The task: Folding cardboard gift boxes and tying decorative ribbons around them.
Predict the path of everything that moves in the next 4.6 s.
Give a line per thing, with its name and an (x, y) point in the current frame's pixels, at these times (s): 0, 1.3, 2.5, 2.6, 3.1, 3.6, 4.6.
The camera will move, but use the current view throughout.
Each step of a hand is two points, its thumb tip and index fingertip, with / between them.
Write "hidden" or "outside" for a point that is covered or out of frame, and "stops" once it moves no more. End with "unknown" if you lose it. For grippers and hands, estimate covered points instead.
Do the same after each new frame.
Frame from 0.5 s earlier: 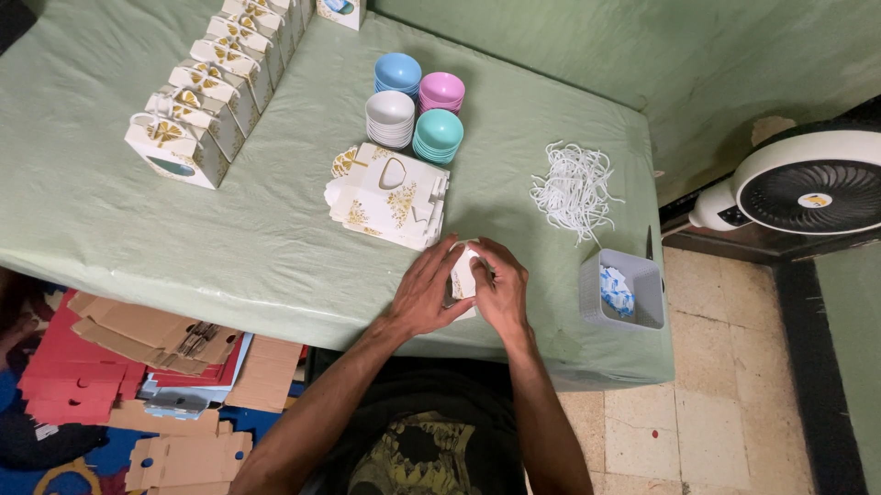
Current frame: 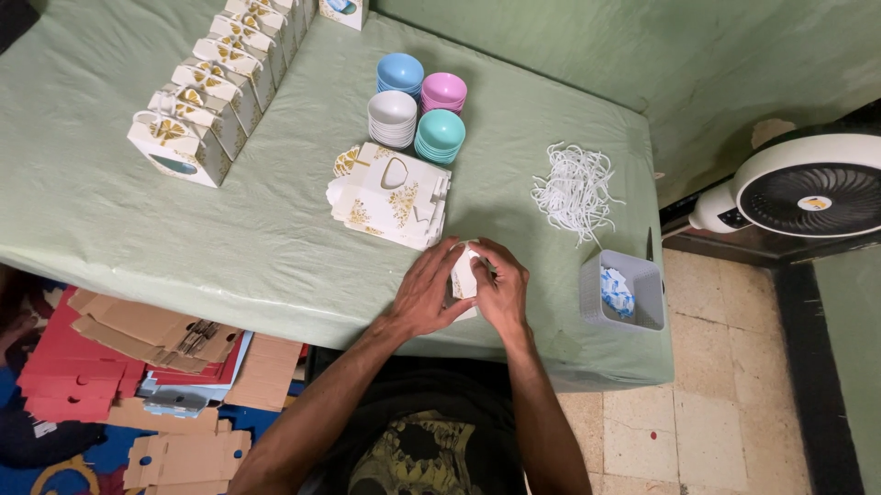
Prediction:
left hand: (478, 299)/(463, 246) (479, 301)/(464, 248) (474, 295)/(473, 261) (469, 300)/(469, 263) (458, 305)/(475, 261) (458, 305)/(470, 272) (458, 310)/(466, 278)
right hand: (475, 259)/(469, 244) (473, 259)/(468, 242) (480, 278)/(479, 265) (478, 279)/(478, 266) stops

